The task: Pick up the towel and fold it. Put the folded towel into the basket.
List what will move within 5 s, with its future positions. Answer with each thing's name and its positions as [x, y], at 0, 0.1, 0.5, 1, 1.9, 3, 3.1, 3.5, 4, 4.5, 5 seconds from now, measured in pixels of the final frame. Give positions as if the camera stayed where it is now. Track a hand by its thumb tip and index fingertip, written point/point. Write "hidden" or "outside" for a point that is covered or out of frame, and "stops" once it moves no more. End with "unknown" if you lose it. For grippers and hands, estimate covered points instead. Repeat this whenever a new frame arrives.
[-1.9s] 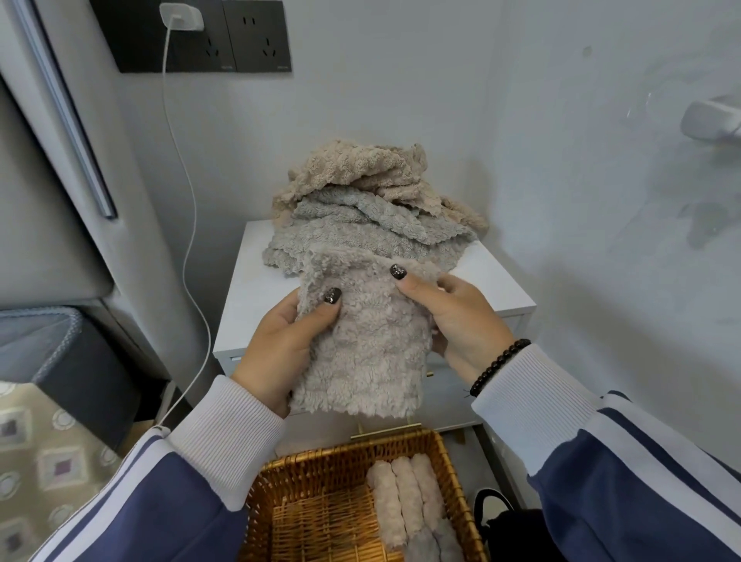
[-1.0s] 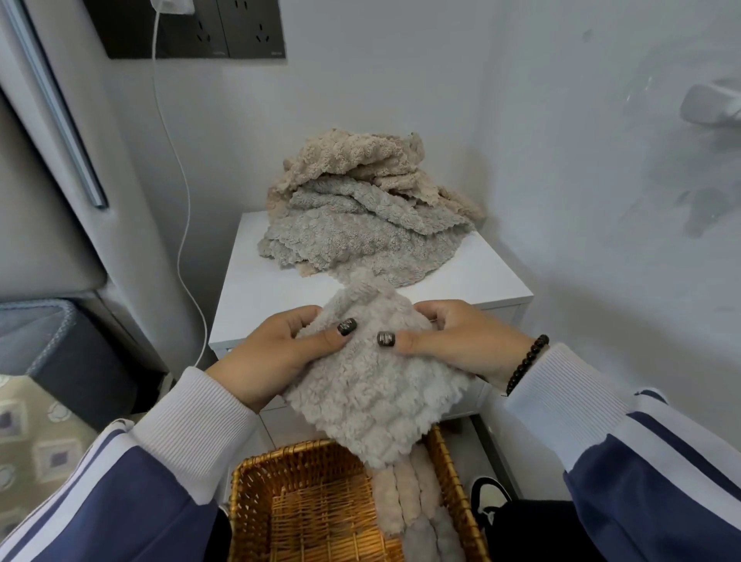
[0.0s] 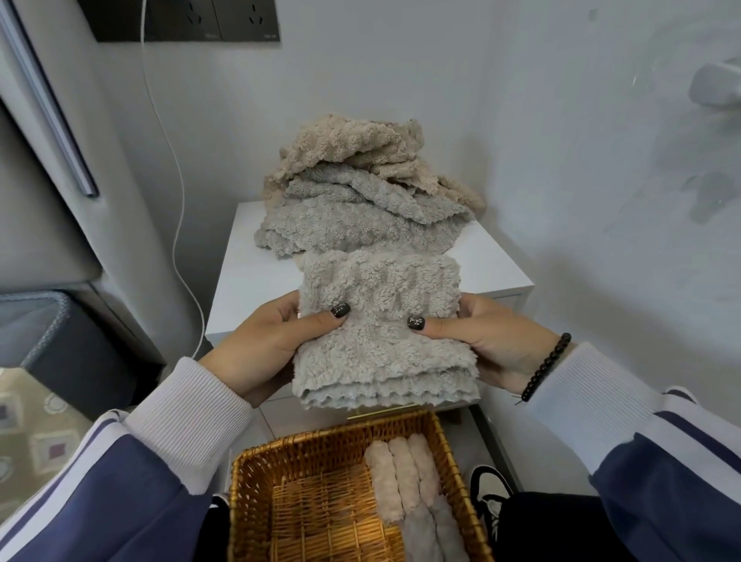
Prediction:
grey textured towel: [382, 330] [385, 328] [384, 330] [372, 363] [372, 488] outside outside [396, 555] [388, 530] outside outside
left hand: [345, 321]/[357, 302] [354, 337]/[354, 302] [320, 357]/[342, 300] [315, 337]/[329, 345] [343, 486]/[350, 461] [372, 537]/[383, 515] [376, 538]/[386, 514] [383, 550]/[377, 546] [375, 537]/[393, 528] [401, 485]/[387, 475] [393, 479]/[388, 470]
right hand: [412, 336]/[395, 314] [415, 335]/[394, 312] [447, 340]/[406, 302] [429, 309]/[418, 336] [389, 517]/[386, 482] outside outside outside/[411, 560] outside outside/[372, 545] outside/[378, 548]

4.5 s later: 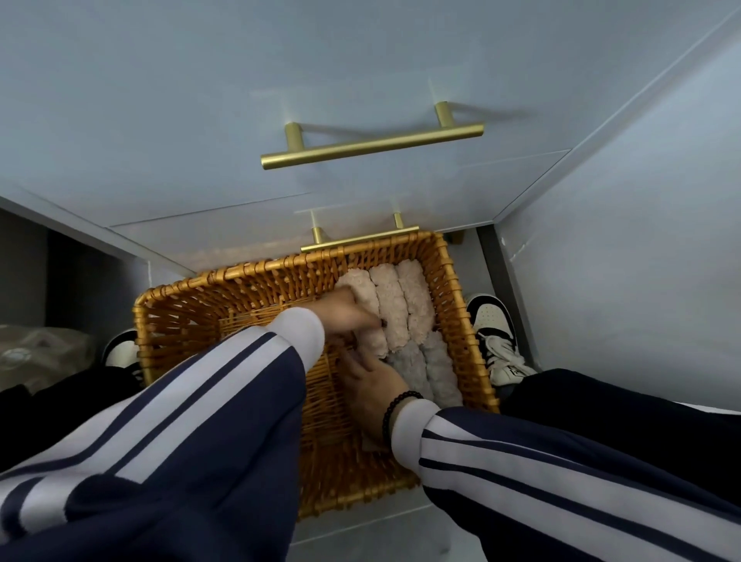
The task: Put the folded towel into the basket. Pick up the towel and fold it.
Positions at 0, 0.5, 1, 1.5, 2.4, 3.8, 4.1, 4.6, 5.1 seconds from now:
grey textured towel: [369, 397] [375, 427] [380, 403] [389, 367] [388, 411] outside outside hidden hidden
left hand: [382, 323]/[363, 307] [372, 314]/[365, 303] [380, 321]/[365, 302] [405, 298]/[391, 293] [363, 290]/[352, 292] unknown
right hand: [354, 409]/[343, 378] [365, 427]/[351, 381] [368, 417]/[363, 377] [380, 424]/[360, 396] [395, 387]/[380, 354] unknown

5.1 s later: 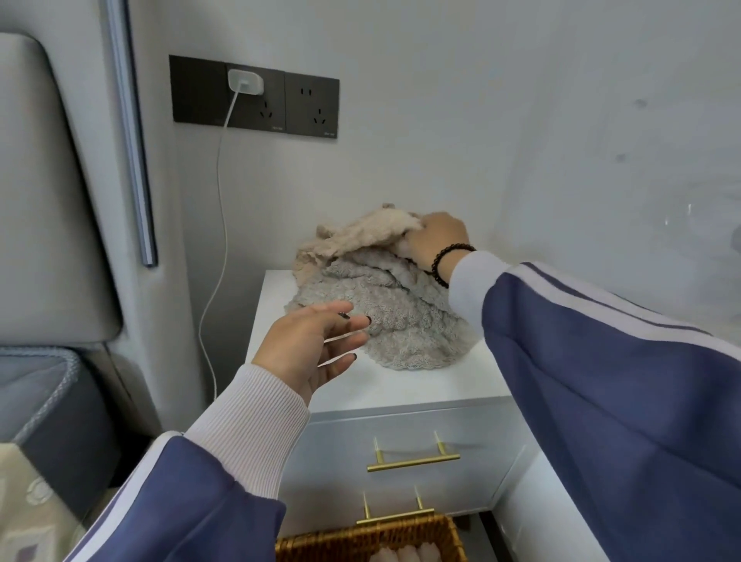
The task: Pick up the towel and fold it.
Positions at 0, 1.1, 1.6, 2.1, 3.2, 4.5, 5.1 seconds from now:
beige textured towel: [370, 231] [396, 359] [364, 348] [335, 352] [412, 421] [399, 407] [396, 420]
crumpled beige towel: [402, 246] [460, 350] [450, 338] [442, 298] stops
left hand: [341, 322]/[354, 305] [375, 363]/[375, 347] [321, 321]/[327, 324] [322, 320]/[323, 327] [373, 343]/[392, 361] [301, 387]/[279, 340] [351, 362]/[332, 349]
right hand: [417, 232]/[416, 247] [449, 348]/[441, 336] [454, 335]/[457, 336] [381, 328]/[392, 304] [472, 372]/[471, 349] [486, 360]/[489, 348] [440, 318]/[440, 328]

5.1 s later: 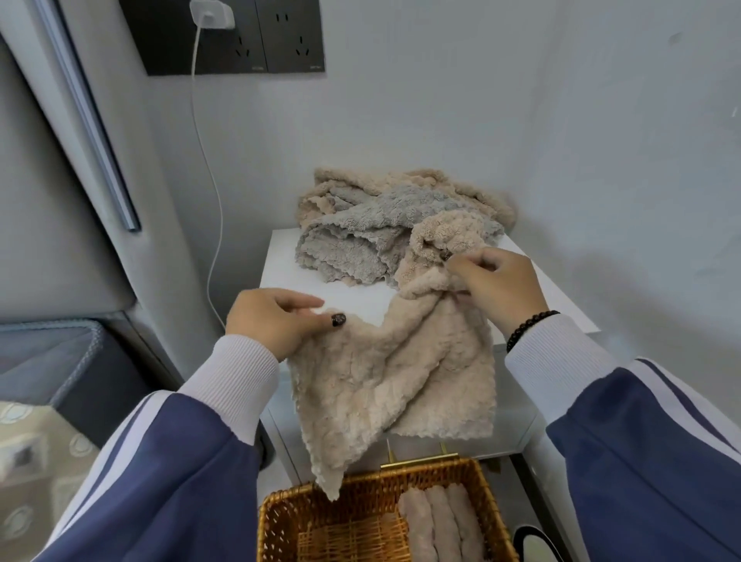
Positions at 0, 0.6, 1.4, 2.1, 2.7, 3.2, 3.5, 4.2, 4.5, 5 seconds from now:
beige textured towel: [394, 371] [382, 361] [372, 340] [382, 295] [384, 322] [379, 324] [379, 326] [371, 333] stops
left hand: [348, 315]/[329, 303] [288, 312]/[300, 303] [293, 299]/[313, 284] [286, 278]/[278, 248] [288, 337]/[302, 316] [284, 346]/[296, 319] [294, 345]/[303, 312] [318, 308]/[317, 276] [340, 322]/[322, 291] [323, 318]/[314, 291]
right hand: [444, 261]/[446, 273] [449, 282]/[450, 283] [426, 258]/[449, 268] [478, 291]/[485, 270] [464, 321]/[467, 315] [474, 342]/[472, 332] [476, 341]/[470, 338] [406, 307]/[390, 287] [371, 322]/[363, 295] [402, 306]/[409, 286]

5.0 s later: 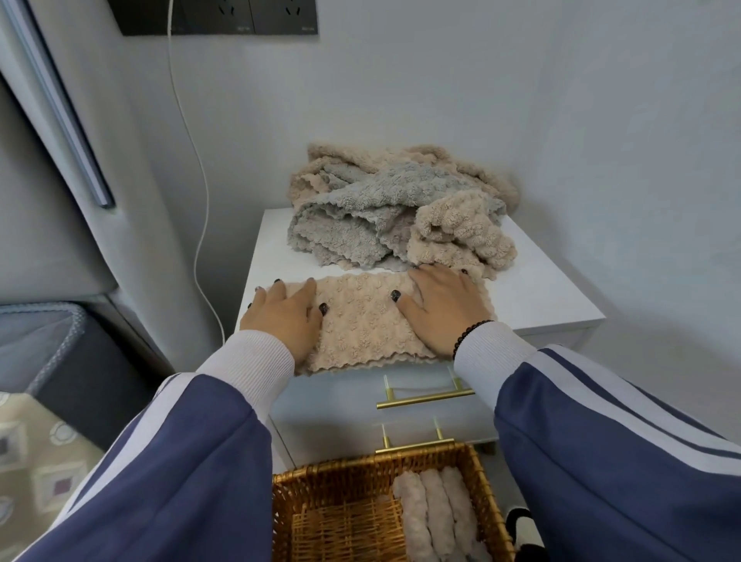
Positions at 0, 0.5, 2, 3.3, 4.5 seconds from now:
beige textured towel: [366, 321] [372, 326] [446, 349] [392, 376] [401, 355]
left hand: [316, 302]/[307, 274] [314, 323]/[278, 313] [332, 327]/[346, 304] [400, 364]/[400, 323] [362, 343]/[366, 308]
right hand: [399, 290]/[407, 270] [415, 305]/[466, 270] [541, 345]/[550, 338] [403, 337]/[391, 299] [424, 350]/[432, 342]

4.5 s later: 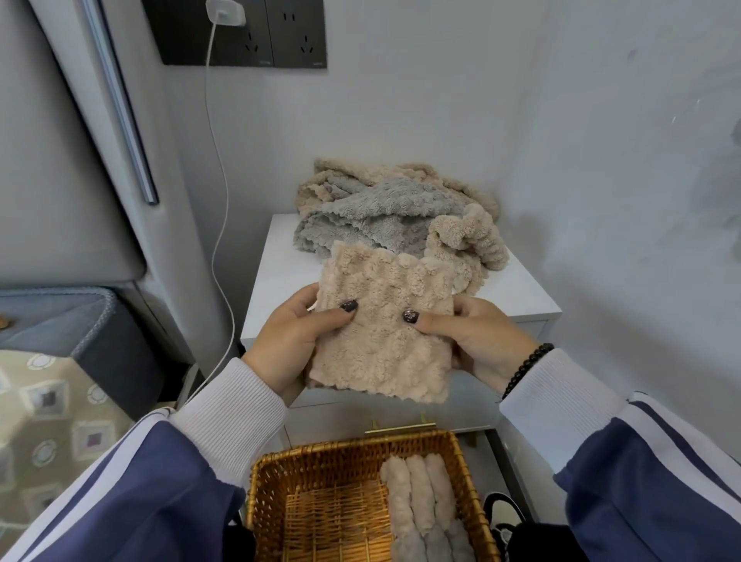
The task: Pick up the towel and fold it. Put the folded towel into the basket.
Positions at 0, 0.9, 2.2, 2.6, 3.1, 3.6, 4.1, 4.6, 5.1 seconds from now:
beige textured towel: [384, 324] [422, 360] [431, 329] [428, 365] [409, 432] [378, 480] [375, 509] [368, 489] [376, 497]
left hand: [354, 314]/[358, 288] [392, 349]/[400, 322] [374, 367]/[390, 310] [351, 343]/[388, 351] [386, 470]/[375, 388] [348, 491]/[348, 453] [348, 500]/[331, 476] [359, 489]/[366, 505] [365, 464]/[380, 482]
right hand: [402, 320]/[410, 316] [449, 331]/[449, 306] [496, 350]/[460, 312] [478, 333]/[474, 348] [432, 464]/[416, 398] [399, 509]/[399, 482] [386, 533]/[382, 526] [371, 516]/[371, 521] [371, 524]/[375, 525]

